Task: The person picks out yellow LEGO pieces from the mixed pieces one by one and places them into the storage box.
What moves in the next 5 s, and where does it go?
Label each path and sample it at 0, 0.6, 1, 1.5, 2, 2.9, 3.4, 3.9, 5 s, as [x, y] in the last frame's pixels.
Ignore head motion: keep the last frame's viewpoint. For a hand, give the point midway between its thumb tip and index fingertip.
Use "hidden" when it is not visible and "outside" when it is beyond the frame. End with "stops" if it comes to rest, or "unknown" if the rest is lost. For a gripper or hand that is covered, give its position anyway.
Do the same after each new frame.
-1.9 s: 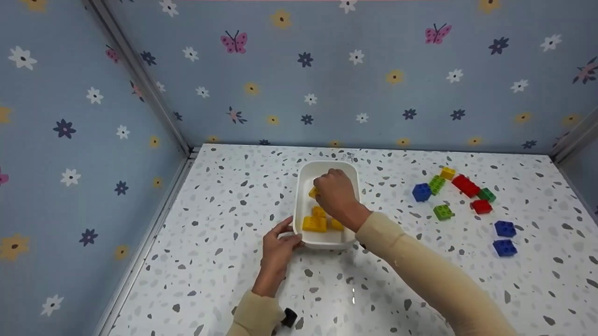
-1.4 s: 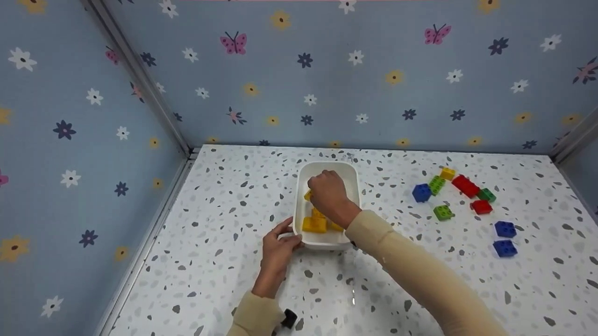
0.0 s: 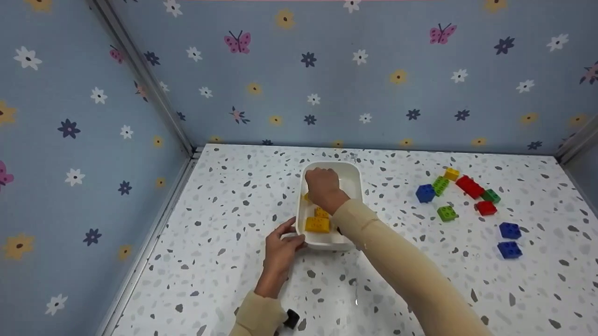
right hand: [304, 184] [306, 188] [309, 187] [316, 181] [342, 178] [405, 173] [439, 172] [448, 172] [447, 167]

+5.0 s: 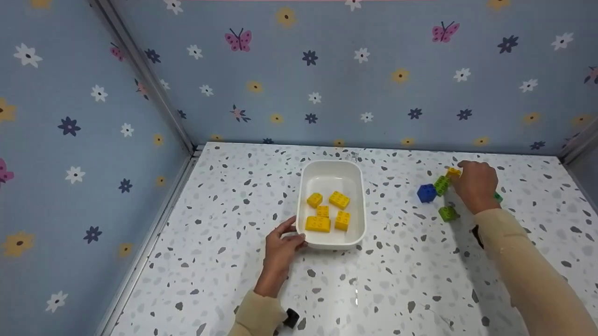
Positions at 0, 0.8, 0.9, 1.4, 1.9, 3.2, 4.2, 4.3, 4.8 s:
small yellow LEGO brick: [453, 174] [451, 172] [450, 172] [449, 172] [449, 172] [427, 172] [392, 172] [391, 171] [383, 171]
right hand: [449, 167] [448, 168] [447, 169] [446, 171] [447, 167] [420, 168] [389, 169] [386, 169] [378, 169]

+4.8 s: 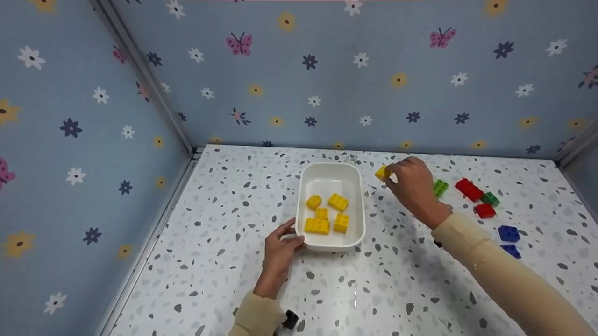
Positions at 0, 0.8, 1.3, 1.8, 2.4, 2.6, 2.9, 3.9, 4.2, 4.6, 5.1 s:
small yellow LEGO brick: [382, 174] [374, 174] [367, 173] [358, 176] [349, 178] [346, 179] [343, 179] [333, 182] [332, 183] [330, 183] [326, 182]
right hand: [377, 171] [369, 171] [363, 172] [354, 174] [344, 178] [340, 178] [337, 178] [327, 178] [325, 178] [324, 176] [320, 174]

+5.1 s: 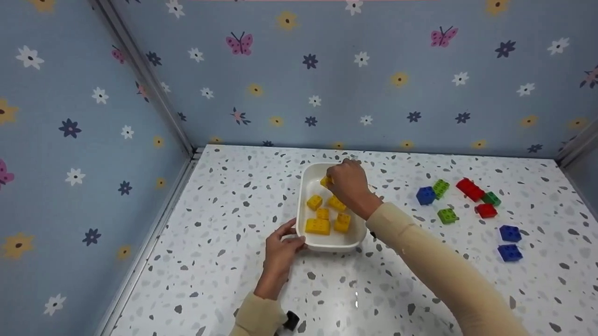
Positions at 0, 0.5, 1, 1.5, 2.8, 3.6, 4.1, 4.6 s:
small yellow LEGO brick: [327, 182] [325, 182] [324, 183] [323, 182] [317, 183] [317, 187] [319, 191] [320, 192]

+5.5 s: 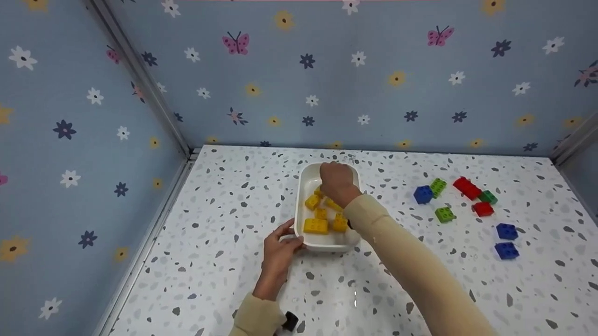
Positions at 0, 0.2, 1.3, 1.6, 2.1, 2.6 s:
right hand: [318, 178] [316, 177] [326, 177] [332, 178] [343, 179] [355, 182]

